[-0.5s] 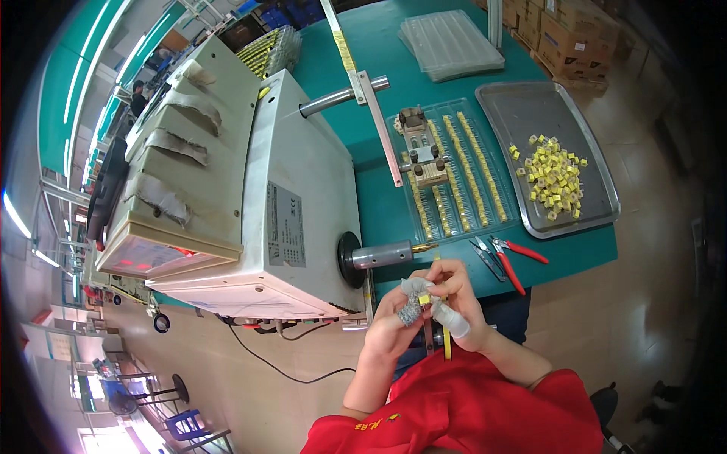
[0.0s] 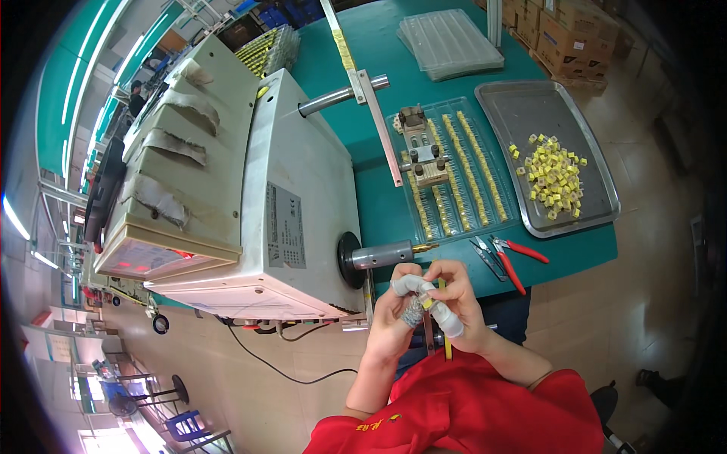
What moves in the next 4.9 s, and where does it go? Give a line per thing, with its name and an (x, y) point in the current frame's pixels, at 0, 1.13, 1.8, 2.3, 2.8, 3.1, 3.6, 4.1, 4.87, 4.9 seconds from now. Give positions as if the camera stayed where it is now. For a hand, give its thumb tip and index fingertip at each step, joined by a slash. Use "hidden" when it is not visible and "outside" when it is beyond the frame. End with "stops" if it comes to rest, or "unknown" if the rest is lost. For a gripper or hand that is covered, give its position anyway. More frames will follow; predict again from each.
small yellow-taped transformer bobbin: (427, 302) (433, 301) (431, 296) (429, 290) (424, 298) (427, 298) (434, 284) (423, 290) (437, 307) (437, 309)
left hand: (429, 306)/(428, 291) (431, 309)/(436, 291) (431, 306)/(433, 286) (426, 302)/(428, 282) (423, 302)/(424, 286) (426, 302)/(428, 287) (417, 297)/(426, 282) (412, 298)/(425, 274) (434, 313)/(444, 290) (435, 312)/(443, 290)
right hand: (428, 309)/(433, 297) (427, 308)/(441, 291) (428, 314)/(441, 293) (428, 311)/(440, 288) (427, 304)/(435, 291) (430, 305)/(435, 291) (433, 302)/(434, 277) (432, 300)/(433, 281) (436, 303)/(446, 293) (437, 301)/(446, 293)

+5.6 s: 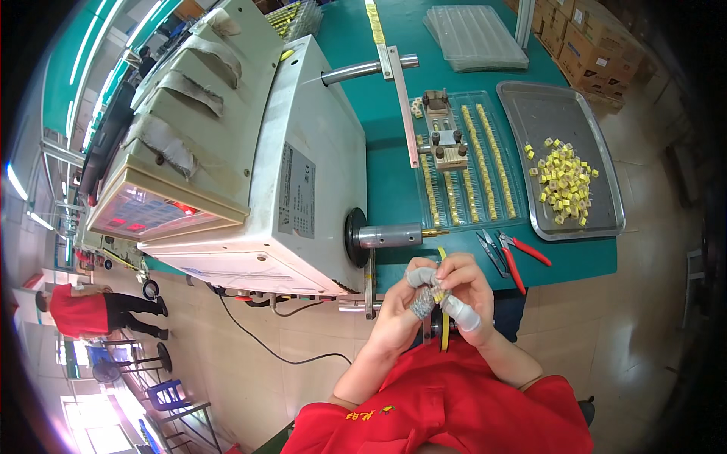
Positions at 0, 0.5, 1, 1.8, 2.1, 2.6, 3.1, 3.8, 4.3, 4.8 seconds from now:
small yellow-taped transformer bobbin: (438, 294) (439, 288) (441, 286) (442, 289) (442, 292) (437, 287) (443, 274) (478, 187) hidden hidden
left hand: (437, 300)/(440, 278) (437, 296)/(439, 277) (433, 296)/(446, 271) (438, 298)/(448, 273) (441, 298)/(443, 270) (437, 298)/(436, 270) (436, 282)/(438, 265) (366, 311)/(392, 294) unknown
right hand: (438, 302)/(446, 287) (445, 300)/(448, 285) (437, 290)/(450, 277) (433, 305)/(450, 279) (431, 308)/(447, 283) (430, 299)/(443, 279) (435, 289)/(447, 264) (486, 198)/(482, 187) (449, 128)/(444, 119) (432, 132)/(427, 124)

